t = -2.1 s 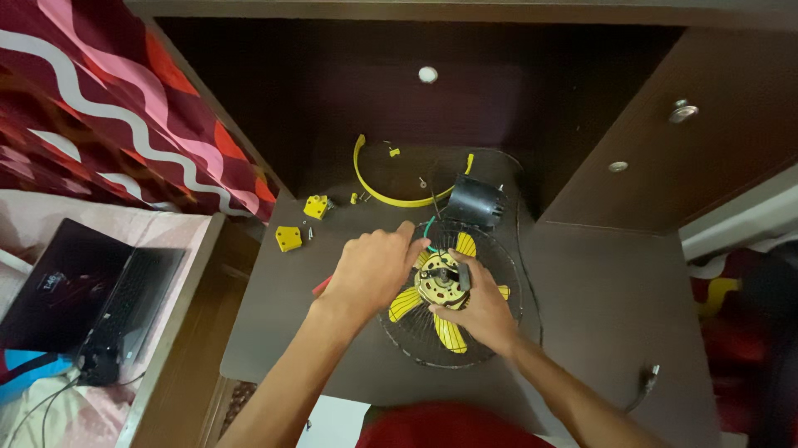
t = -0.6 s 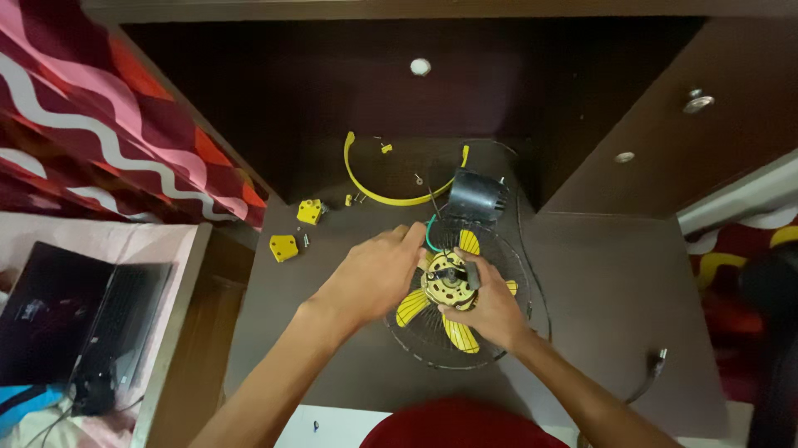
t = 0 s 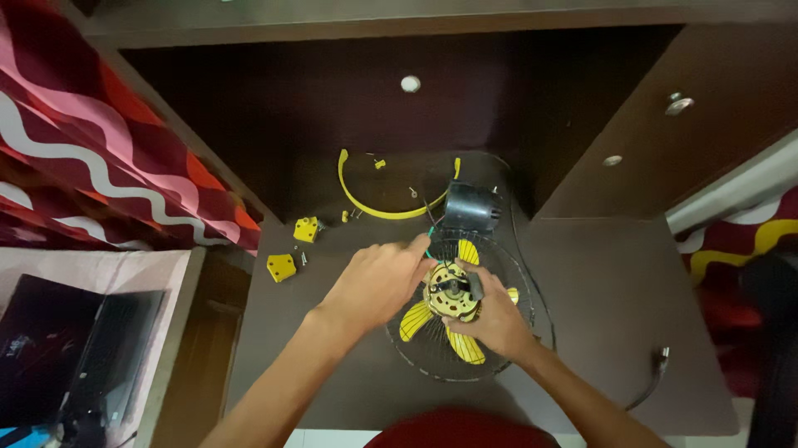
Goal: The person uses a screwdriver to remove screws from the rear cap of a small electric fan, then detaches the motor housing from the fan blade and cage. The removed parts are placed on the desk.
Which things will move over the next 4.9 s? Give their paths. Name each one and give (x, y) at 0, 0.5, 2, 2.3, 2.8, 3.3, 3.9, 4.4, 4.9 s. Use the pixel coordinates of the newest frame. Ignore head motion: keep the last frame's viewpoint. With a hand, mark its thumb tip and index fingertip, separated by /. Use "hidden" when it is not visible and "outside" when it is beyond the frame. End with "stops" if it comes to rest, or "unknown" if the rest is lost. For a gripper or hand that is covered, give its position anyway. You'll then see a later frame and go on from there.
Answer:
left hand: (431, 264)/(420, 247) (435, 259)/(421, 243) (427, 265)/(419, 249) (429, 269)/(420, 261) (434, 264)/(414, 268) (431, 277)/(422, 255) (431, 277)/(426, 258) (429, 265)/(423, 252) (424, 270)/(411, 254)

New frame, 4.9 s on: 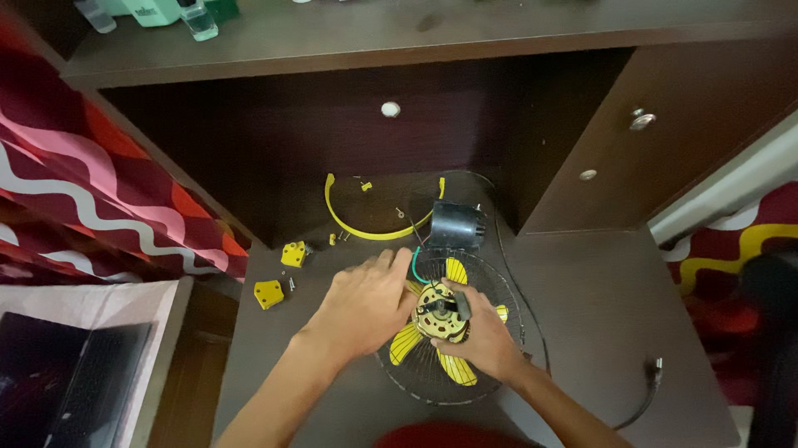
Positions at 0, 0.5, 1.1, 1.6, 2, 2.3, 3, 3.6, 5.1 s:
left hand: (410, 290)/(397, 274) (404, 293)/(408, 273) (411, 290)/(393, 286) (411, 300)/(399, 279) (404, 299)/(401, 282) (412, 295)/(403, 277) (411, 289)/(400, 279) (427, 281)/(412, 276) (418, 278)/(406, 283)

